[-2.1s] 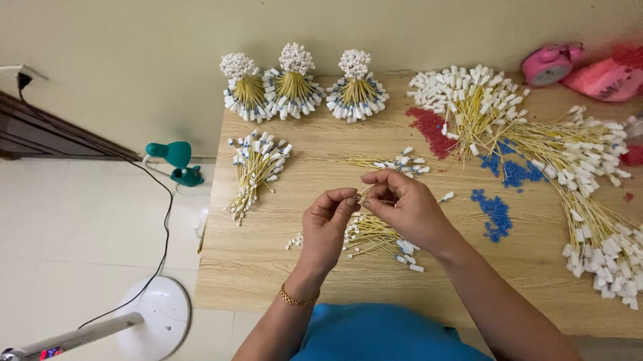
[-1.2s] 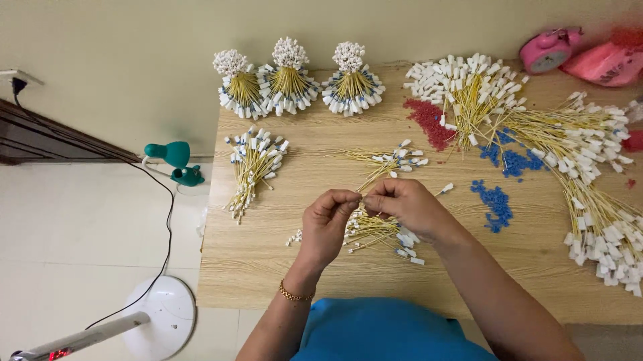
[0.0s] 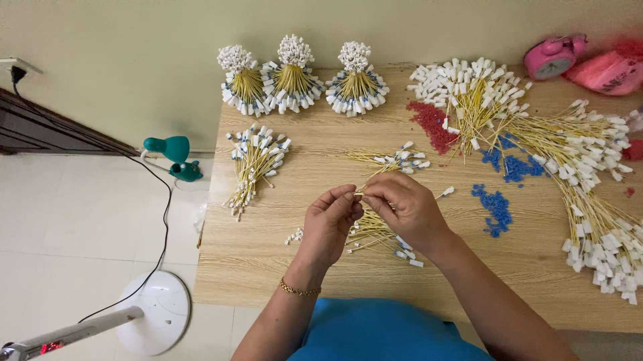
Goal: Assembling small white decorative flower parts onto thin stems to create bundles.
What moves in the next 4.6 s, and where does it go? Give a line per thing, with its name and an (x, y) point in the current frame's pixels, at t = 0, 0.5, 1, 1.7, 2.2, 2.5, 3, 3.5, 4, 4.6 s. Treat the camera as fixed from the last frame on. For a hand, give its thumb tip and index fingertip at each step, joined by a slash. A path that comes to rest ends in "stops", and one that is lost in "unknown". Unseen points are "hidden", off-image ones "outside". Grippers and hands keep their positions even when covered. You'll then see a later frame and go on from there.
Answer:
thin yellow stem with white tip: (364, 195) (366, 198) (370, 197) (368, 197) (371, 200) (367, 206) (366, 222) hidden hidden hidden
thin yellow stem with white tip: hidden hidden hidden hidden hidden hidden hidden (383, 160) (382, 175) (370, 193)
left hand: (346, 194)/(352, 189) (345, 194)/(352, 188) (348, 197)/(355, 190) (356, 200)/(360, 194) (357, 204)/(361, 198) (356, 212)/(361, 208) (350, 231)/(350, 226) (342, 210)/(335, 194) (379, 183)/(380, 181) (351, 194)/(349, 194)
right hand: (367, 200)/(368, 192) (370, 203)/(371, 196) (370, 202)/(375, 195) (367, 201)/(376, 197) (372, 205)/(374, 203) (366, 208)/(370, 210) (406, 157)/(405, 155) (402, 156)/(403, 151) (403, 172)/(402, 166) (385, 198)/(380, 165)

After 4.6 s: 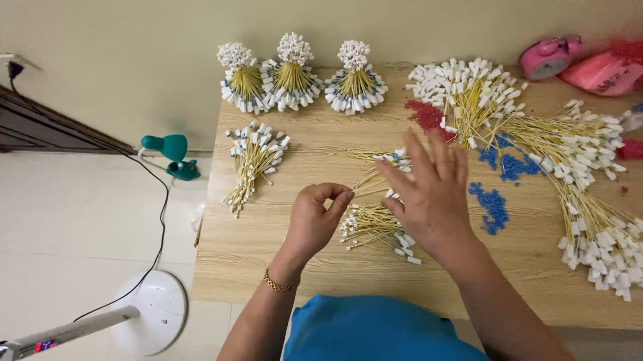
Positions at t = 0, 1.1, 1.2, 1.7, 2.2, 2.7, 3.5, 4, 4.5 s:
thin yellow stem with white tip: (370, 194) (363, 192) (364, 193) (362, 194) (363, 194) (365, 230) (373, 222) (374, 203) (378, 204)
left hand: (351, 194)/(348, 195) (348, 194)/(352, 190) (349, 194)/(352, 192) (346, 194)/(350, 197) (349, 198)/(352, 193) (340, 229)/(343, 229) (303, 224)/(298, 227) (345, 206)/(348, 197) (349, 207)/(354, 198)
right hand: (385, 198)/(380, 166) (368, 192)/(369, 194) (368, 193)/(369, 195) (362, 195)/(362, 194) (365, 195)/(365, 197) (369, 232)/(372, 234) (367, 224)/(372, 227) (370, 207)/(371, 209) (372, 209)/(377, 208)

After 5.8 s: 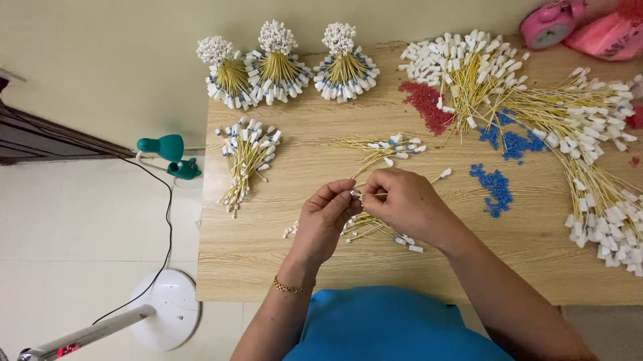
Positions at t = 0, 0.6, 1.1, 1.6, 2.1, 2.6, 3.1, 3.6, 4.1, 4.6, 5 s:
thin yellow stem with white tip: (374, 195) (363, 192) (361, 215) hidden hidden hidden hidden hidden hidden hidden hidden
thin yellow stem with white tip: hidden hidden hidden (371, 169) (367, 165) (365, 181) (354, 184) (354, 187) (353, 188) (369, 216) (380, 215)
left hand: (344, 194)/(352, 186) (349, 196)/(353, 190) (351, 219)/(353, 216) (341, 216)/(341, 210) (366, 174)/(362, 165) (344, 193)/(347, 195) (335, 191)/(340, 183) (340, 191)/(345, 192) (342, 191)/(344, 189) (349, 218)/(354, 220) (309, 234)/(285, 218)
right hand: (366, 200)/(373, 196) (362, 196)/(366, 197) (374, 201)/(379, 199) (395, 156)/(388, 150) (381, 170)/(370, 158) (375, 191)/(372, 168) (358, 188)/(361, 188) (355, 191)/(355, 191) (355, 189)/(357, 191) (372, 215)/(374, 216) (376, 218)/(377, 220)

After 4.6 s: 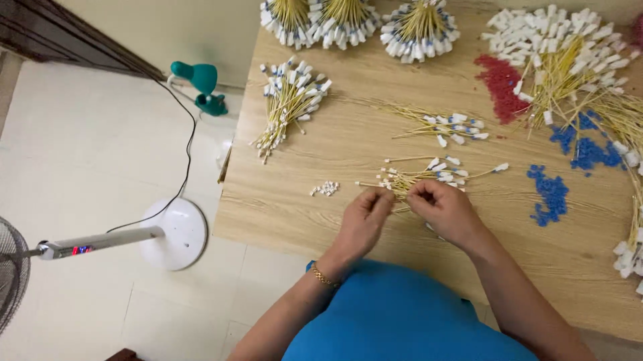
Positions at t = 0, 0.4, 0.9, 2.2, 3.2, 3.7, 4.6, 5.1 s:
thin yellow stem with white tip: (408, 199) (417, 199) (423, 201) (418, 174) (406, 182) (396, 191) hidden hidden
thin yellow stem with white tip: hidden hidden hidden hidden hidden hidden (440, 166) (413, 174)
left hand: (387, 197)/(390, 199) (334, 204)/(312, 183) (335, 170)/(335, 165) (393, 177)/(396, 169) (394, 183)/(398, 178) (379, 198)/(380, 188) (403, 172)/(402, 174) (401, 177)/(400, 177)
right hand: (412, 198)/(412, 199) (413, 201)/(413, 203) (418, 202)/(417, 206) (418, 181)/(421, 183) (408, 184)/(417, 191) (435, 155)/(445, 151) (476, 173)/(491, 170) (414, 180)/(417, 173)

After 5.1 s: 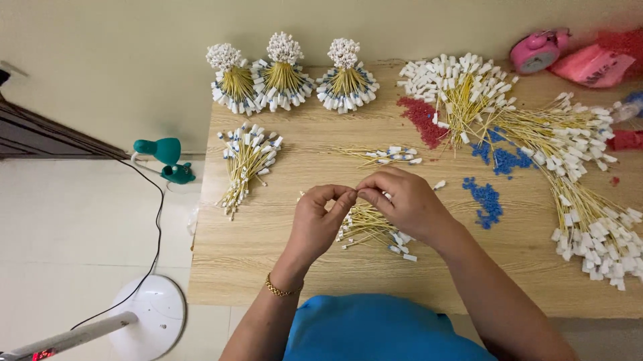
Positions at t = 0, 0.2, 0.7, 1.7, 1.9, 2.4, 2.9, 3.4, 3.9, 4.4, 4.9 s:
thin yellow stem with white tip: (362, 191) (362, 191) (362, 189) (369, 227) (365, 225) (347, 203) (358, 200) (361, 200) (362, 204) (360, 204) (363, 215)
small white flower cap: hidden hidden hidden hidden hidden (326, 205) (345, 203) (347, 204) (349, 204) (354, 207) hidden
left hand: (353, 195)/(353, 195) (352, 195)/(353, 196) (341, 191)/(347, 187) (303, 227)/(300, 222) (305, 216)/(302, 213) (322, 208)/(322, 208) (339, 208)/(341, 201) (341, 208)/(345, 203) (342, 208)/(346, 203) (346, 210)/(349, 205) (353, 221)/(356, 220)
right hand: (362, 196)/(364, 189) (361, 198)/(361, 190) (365, 193)/(367, 193) (366, 230)/(369, 232) (361, 228)/(364, 230) (346, 207)/(347, 212) (360, 204)/(363, 206) (360, 207)/(365, 208) (360, 210)/(364, 208) (361, 208)/(364, 210) (366, 219)/(370, 220)

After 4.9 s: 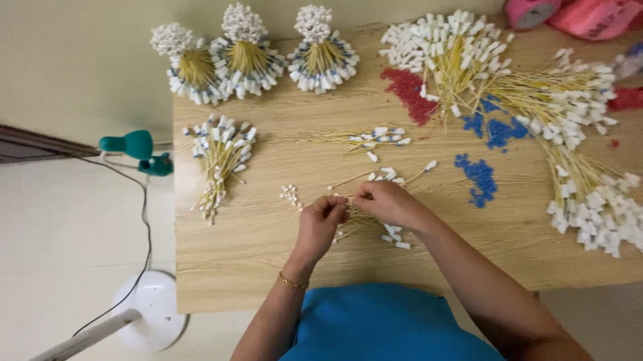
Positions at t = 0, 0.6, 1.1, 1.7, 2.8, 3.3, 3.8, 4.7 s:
thin yellow stem with white tip: hidden (381, 144) (368, 173) (343, 186) (341, 185) (344, 215) (349, 206) (346, 198)
left hand: (342, 205)/(346, 204) (330, 212)/(328, 204) (359, 179)/(353, 165) (336, 189)/(334, 190) (325, 192)/(328, 188) (330, 216)/(333, 219) (301, 208)/(298, 205) (324, 207)/(325, 198)
right hand: (356, 203)/(360, 203) (399, 150)/(405, 144) (379, 173)/(377, 163) (342, 192)/(348, 179) (347, 191)/(352, 194) (347, 220)/(348, 216) (344, 210)/(347, 212) (347, 206)/(349, 207)

